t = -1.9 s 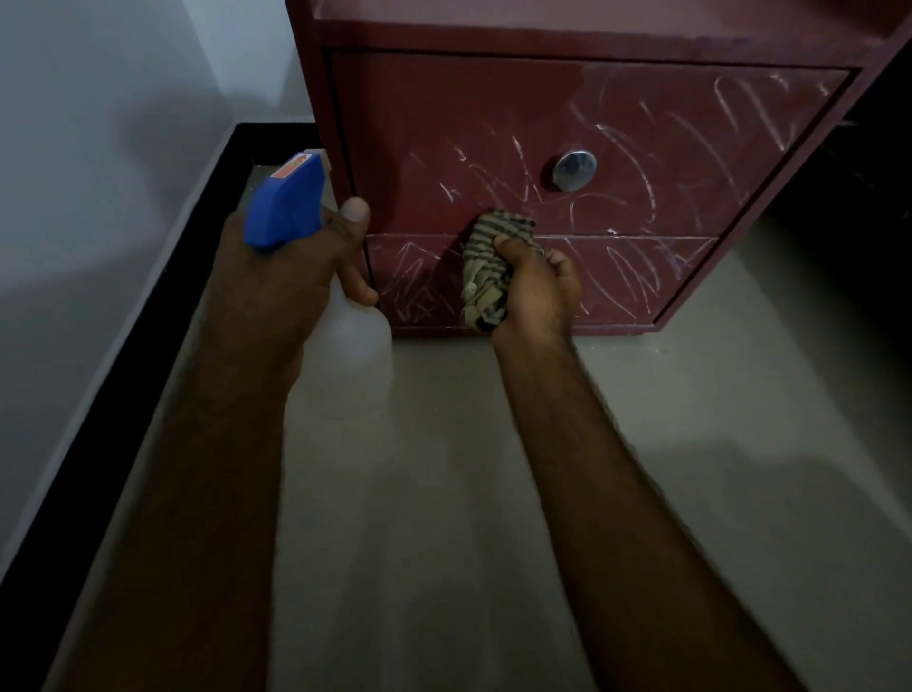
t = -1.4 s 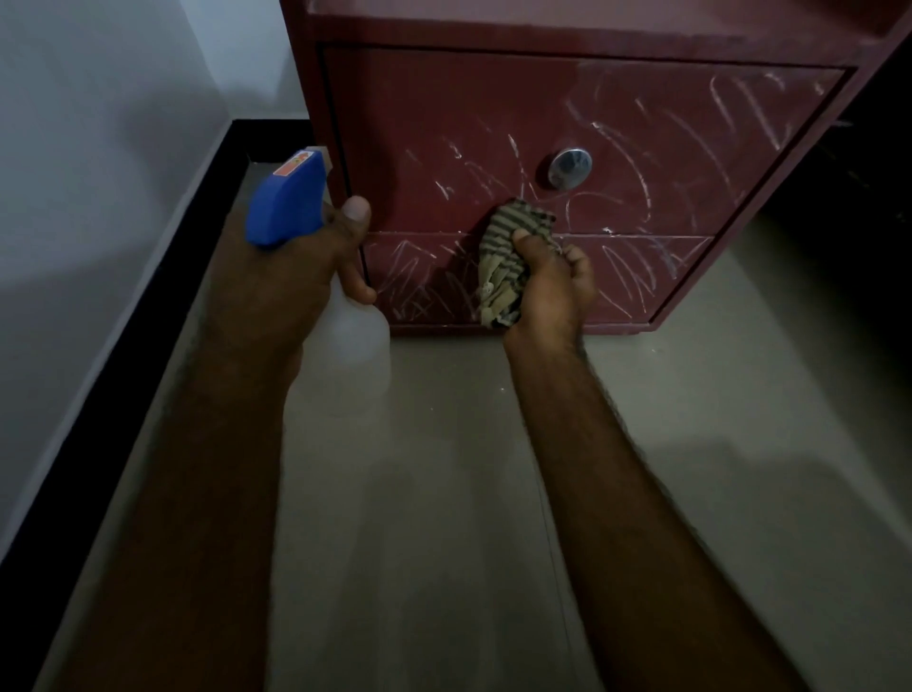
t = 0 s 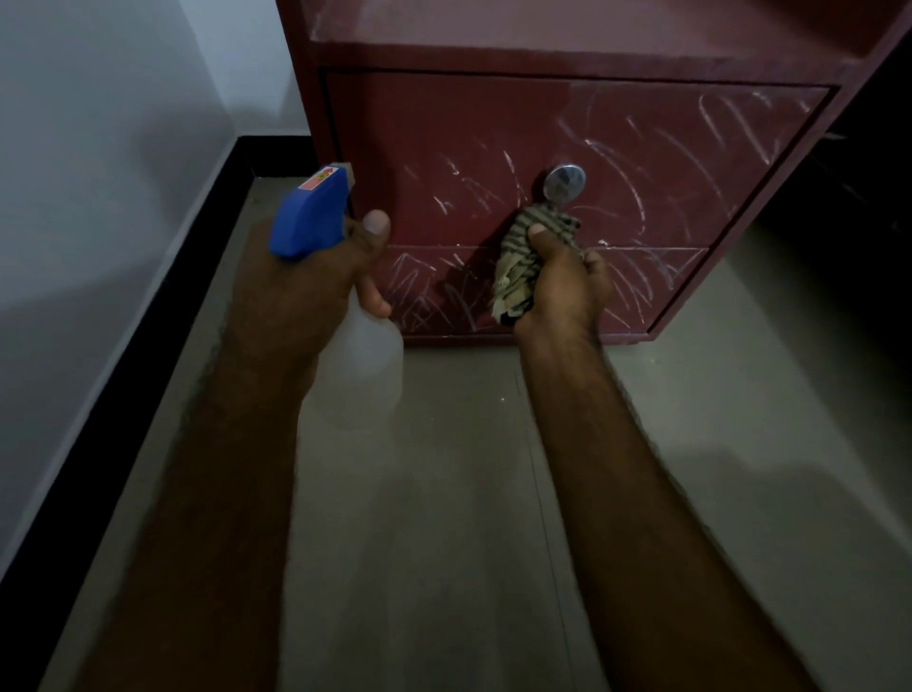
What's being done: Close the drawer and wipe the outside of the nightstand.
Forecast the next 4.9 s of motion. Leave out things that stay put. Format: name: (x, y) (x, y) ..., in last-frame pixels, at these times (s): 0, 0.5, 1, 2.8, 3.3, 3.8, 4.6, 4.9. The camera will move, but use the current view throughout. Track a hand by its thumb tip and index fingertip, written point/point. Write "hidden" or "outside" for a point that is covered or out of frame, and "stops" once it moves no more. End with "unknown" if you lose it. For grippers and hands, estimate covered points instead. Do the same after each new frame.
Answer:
spray bottle with blue head: (355, 324) (355, 322) (356, 324) (336, 321) stops
checkered cloth: (523, 260) (509, 260) (506, 242) (477, 242) (477, 243) (476, 244) (469, 232) (472, 251)
left hand: (381, 214)/(371, 199) (382, 212)/(371, 212) (381, 207)/(400, 220) (359, 203)/(351, 220) unknown
right hand: (523, 240)/(556, 246) (513, 234)/(535, 242) (503, 220)/(515, 226) (502, 227)/(540, 231) unknown

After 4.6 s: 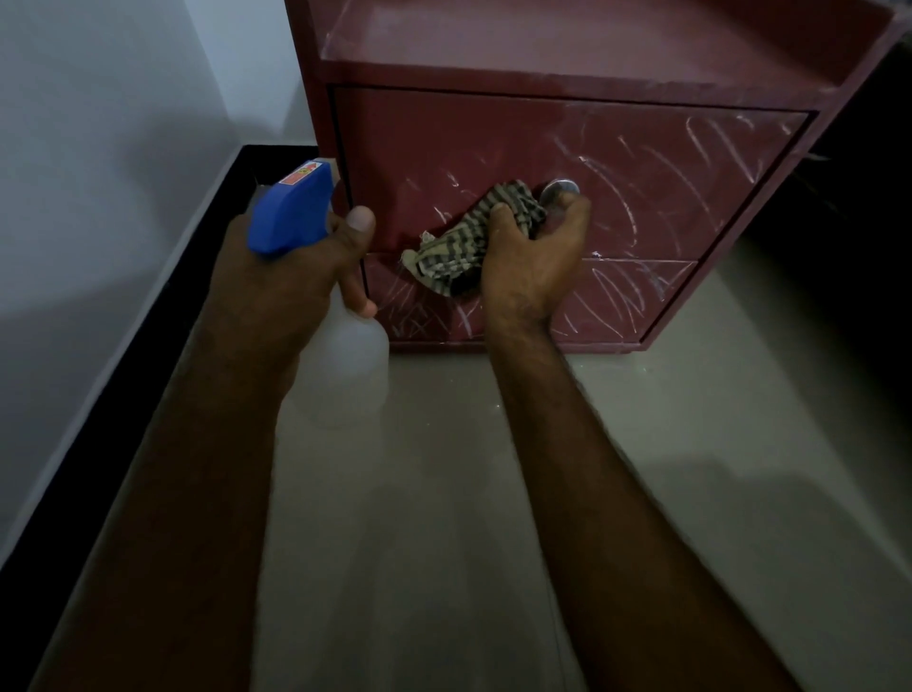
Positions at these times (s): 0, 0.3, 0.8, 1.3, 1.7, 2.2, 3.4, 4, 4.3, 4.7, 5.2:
spray bottle with blue head: (338, 324) (337, 321) (328, 323) (325, 327) (328, 328) (322, 330) (300, 319) stops
checkered cloth: (467, 241) (470, 259) (455, 268) (447, 251) (440, 261) (423, 252) (398, 261) (416, 255) (422, 226) (437, 208) (448, 205)
left hand: (358, 212)/(352, 226) (356, 210)/(349, 227) (351, 209)/(344, 228) (345, 212)/(341, 232) (347, 216)/(340, 234) (348, 216)/(350, 219) (317, 203)/(304, 218) (308, 209)/(306, 209) (320, 206)/(312, 210) (319, 204)/(307, 214) (313, 208)/(287, 214)
right hand: (505, 211)/(548, 196) (498, 228)/(540, 218) (483, 236)/(521, 223) (479, 223)/(515, 208) (467, 230)/(502, 215) (451, 223)/(485, 209) (419, 230)/(456, 218) (439, 217)/(488, 226) (445, 197)/(502, 202) (463, 172)/(524, 170) (472, 170)/(530, 170)

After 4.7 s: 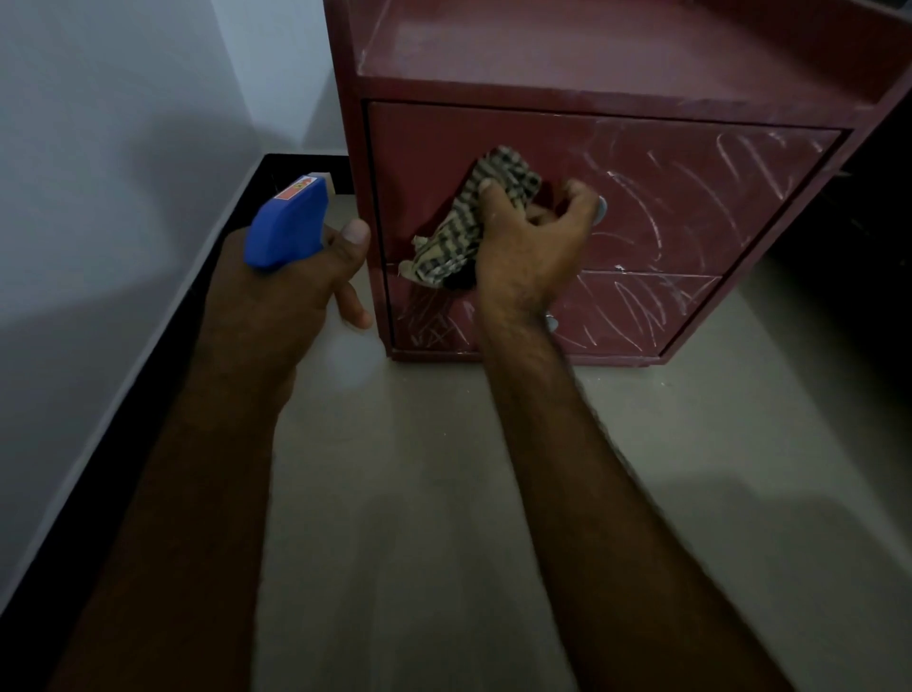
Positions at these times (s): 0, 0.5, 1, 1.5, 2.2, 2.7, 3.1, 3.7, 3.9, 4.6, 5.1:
spray bottle with blue head: (336, 332) (331, 334) (320, 336) (337, 336) (489, 372) (524, 393) (528, 398) (573, 394) (588, 389) (652, 370) (622, 381)
checkered cloth: (465, 221) (476, 219) (423, 263) (454, 309) (577, 332) (624, 345) (645, 346) (671, 349) (683, 351) (713, 358) (710, 346)
left hand: (358, 219)/(348, 228) (351, 222)/(327, 229) (336, 222)/(312, 231) (361, 224)/(361, 225) (548, 291)/(545, 278) (574, 315)/(554, 342) (585, 320)/(543, 341) (638, 320)/(584, 343) (662, 314)/(601, 334) (736, 281)/(670, 315) (704, 297)/(641, 328)
right hand: (492, 187)/(554, 185) (502, 184)/(559, 186) (433, 226)/(482, 218) (455, 281)/(470, 287) (584, 316)/(568, 309) (614, 331)/(612, 323) (641, 329)/(638, 318) (669, 332)/(661, 319) (684, 336)/(676, 324) (712, 343)/(703, 333) (712, 331)/(708, 328)

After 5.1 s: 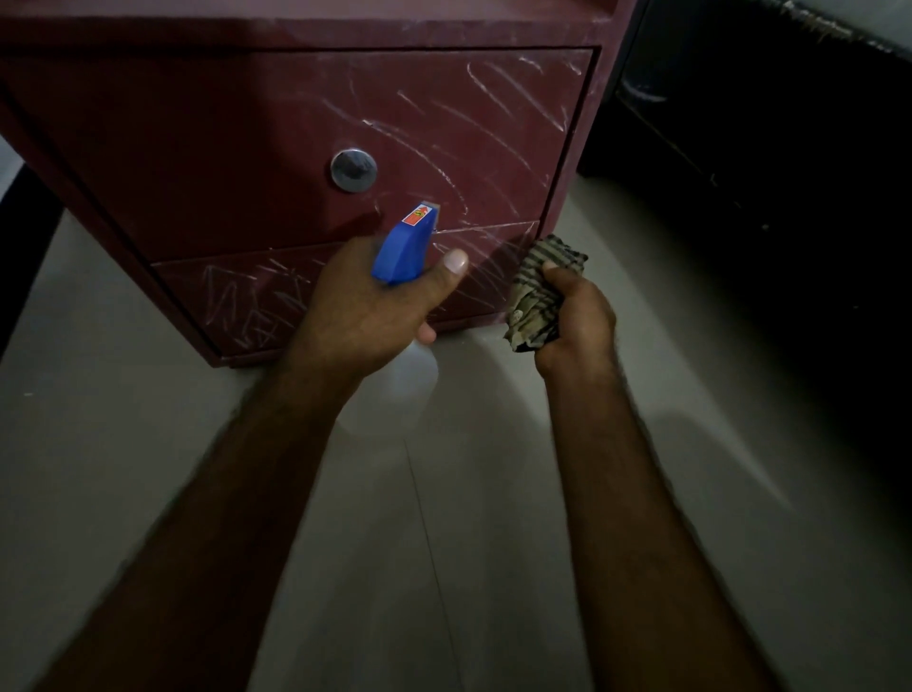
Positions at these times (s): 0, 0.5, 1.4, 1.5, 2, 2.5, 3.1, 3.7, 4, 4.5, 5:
spray bottle with blue head: (405, 355) (376, 369) (287, 381) (284, 379) (260, 383) (240, 387) (219, 386) (226, 383) (221, 386) (228, 380) (255, 373)
checkered cloth: (537, 293) (525, 261) (485, 246) (464, 245) (454, 246) (427, 270) (387, 265) (391, 235) (391, 256) (425, 254) (472, 218)
left hand: (466, 249)/(419, 292) (426, 265)/(390, 292) (330, 273)/(325, 306) (322, 272)/(308, 305) (293, 274)/(285, 305) (271, 271)/(262, 305) (251, 270)/(249, 307) (261, 266)/(256, 296) (262, 267)/(246, 282) (275, 251)/(246, 265) (300, 247)/(270, 259)
right hand: (534, 277)/(535, 274) (521, 250)/(566, 246) (485, 221)/(534, 223) (463, 220)/(517, 220) (453, 223)/(503, 222) (425, 246)/(472, 246) (381, 239)/(436, 234) (384, 206)/(449, 205) (381, 227)/(449, 223) (422, 218)/(484, 217) (466, 190)/(526, 191)

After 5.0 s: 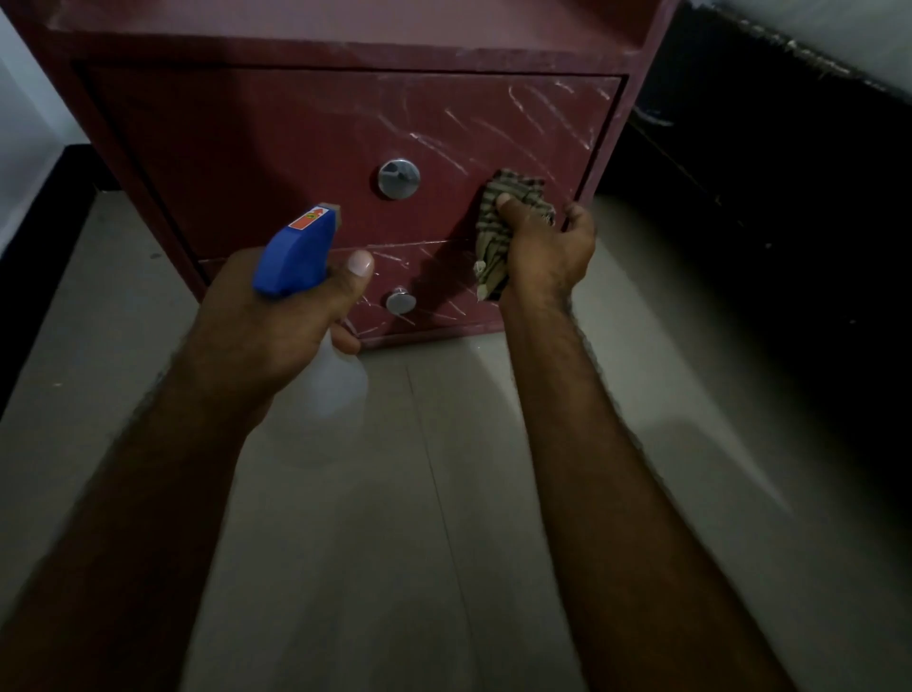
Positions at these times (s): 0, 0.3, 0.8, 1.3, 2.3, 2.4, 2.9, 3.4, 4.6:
spray bottle with blue head: (326, 360) (355, 353) (370, 352) (378, 351) (369, 344) (366, 345) (366, 348) (362, 350) (354, 353)
checkered cloth: (500, 228) (508, 252) (542, 253) (571, 203) (571, 177) (588, 144) (568, 137) (568, 131) (532, 217)
left hand: (373, 247)/(344, 258) (402, 248)/(379, 257) (418, 250)/(419, 253) (427, 249)/(427, 254) (425, 235)/(408, 239) (419, 235)/(409, 237) (415, 238)/(410, 239) (412, 238)/(398, 250) (402, 239)/(397, 252)
right hand: (498, 203)/(551, 205) (510, 227)/(555, 232) (546, 229)/(595, 246) (582, 162)/(637, 180) (583, 140)/(634, 156) (598, 108)/(652, 122) (572, 109)/(639, 96) (566, 110)/(633, 83) (538, 198)/(593, 196)

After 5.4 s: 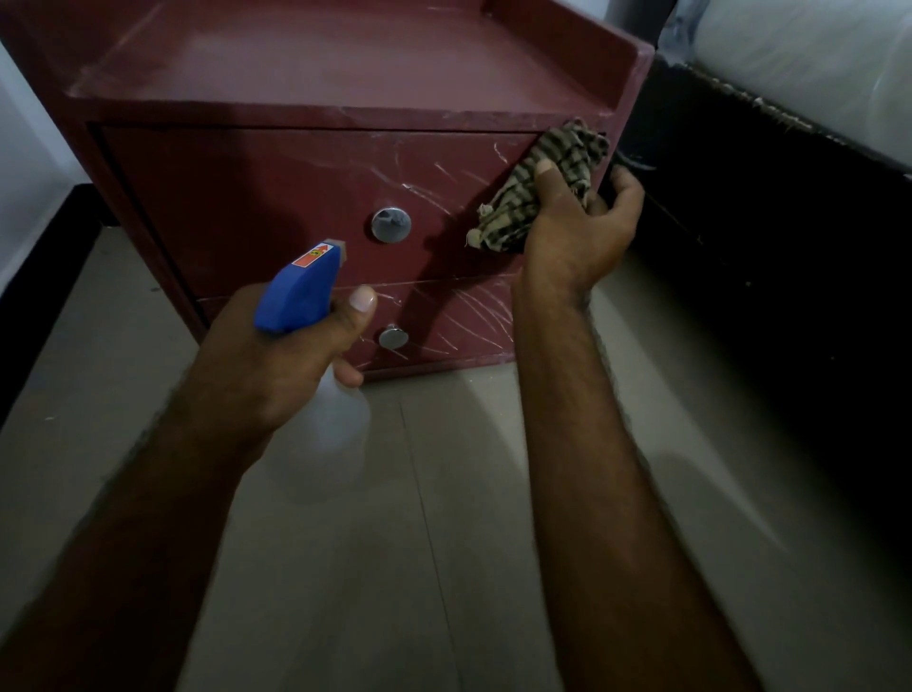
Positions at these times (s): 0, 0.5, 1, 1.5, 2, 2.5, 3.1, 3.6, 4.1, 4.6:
checkered cloth: (534, 185) (502, 185) (496, 202) (507, 239) (514, 253) (513, 258) (463, 224) (458, 208) (445, 225) (449, 243)
left hand: (373, 285)/(364, 296) (375, 288)/(346, 303) (372, 287)/(346, 299) (364, 285)/(346, 300) (363, 287)/(348, 302) (384, 271)/(366, 285) (385, 276)/(369, 282) (369, 280)/(351, 290) stops
right hand: (542, 169)/(599, 170) (500, 176)/(563, 156) (497, 197)/(559, 177) (507, 228)/(564, 214) (516, 242)/(570, 231) (517, 247)/(566, 236) (472, 218)/(533, 195) (467, 199)/(524, 169) (449, 218)/(505, 187) (447, 239)/(494, 204)

